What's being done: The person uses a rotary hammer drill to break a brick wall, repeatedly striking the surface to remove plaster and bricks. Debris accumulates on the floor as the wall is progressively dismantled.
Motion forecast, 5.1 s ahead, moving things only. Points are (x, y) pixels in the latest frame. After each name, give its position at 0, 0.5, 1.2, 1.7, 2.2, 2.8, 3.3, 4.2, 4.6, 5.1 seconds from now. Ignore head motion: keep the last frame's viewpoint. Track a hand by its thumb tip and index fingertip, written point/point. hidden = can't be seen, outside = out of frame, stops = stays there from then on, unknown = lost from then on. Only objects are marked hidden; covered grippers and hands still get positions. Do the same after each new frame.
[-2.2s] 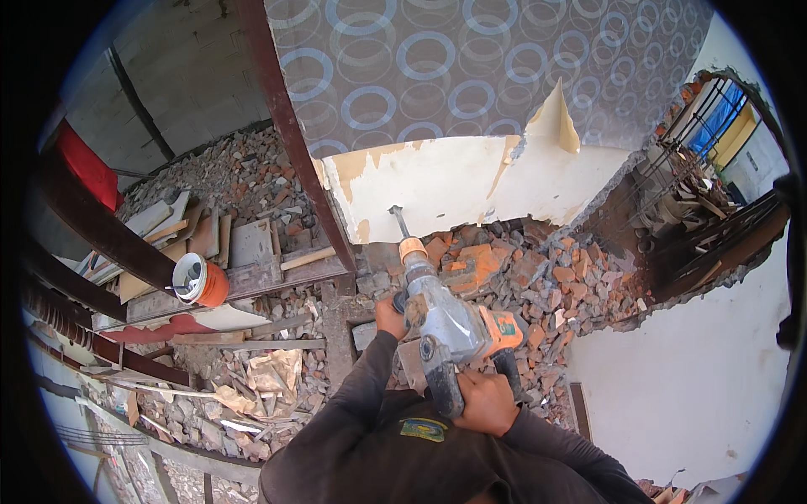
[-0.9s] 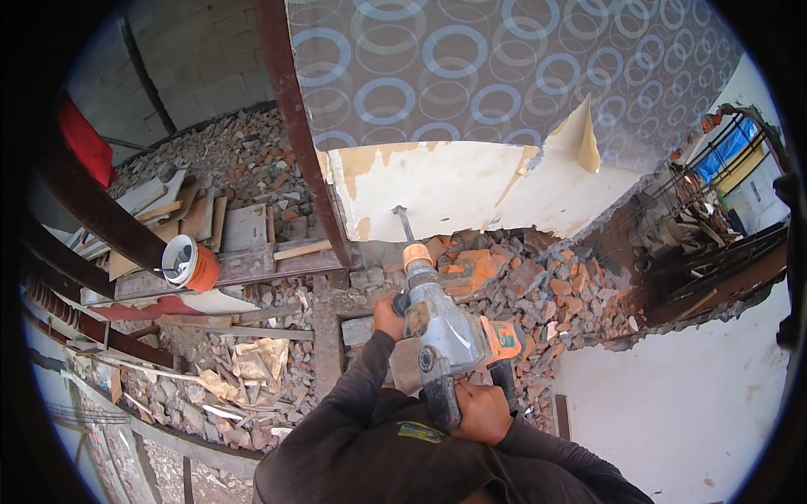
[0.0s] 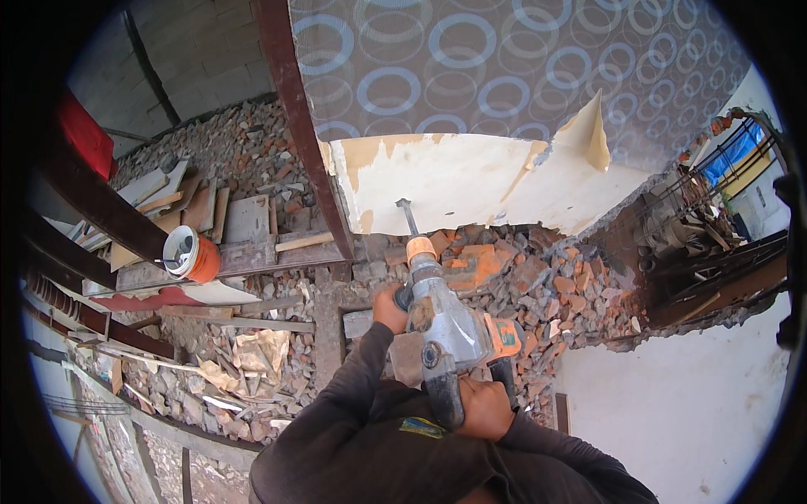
grey and orange rotary hammer drill: (453, 329) (453, 328) (451, 328) (445, 327) (444, 325) (442, 325) (442, 322) (440, 321) stops
left hand: (419, 299)/(407, 289) (420, 300)/(409, 289) (415, 300)/(403, 287) (405, 297)/(397, 285) (401, 298)/(394, 281) (405, 296)/(393, 281) (404, 296)/(392, 280) (401, 295)/(389, 277) (397, 293)/(388, 277) (393, 293)/(386, 276)
right hand: (443, 411)/(458, 393) (444, 412)/(460, 394) (444, 407)/(456, 391) (434, 407)/(447, 389) (435, 405)/(447, 389) (434, 402)/(446, 387) (434, 402)/(445, 385) (432, 396)/(443, 381) stops

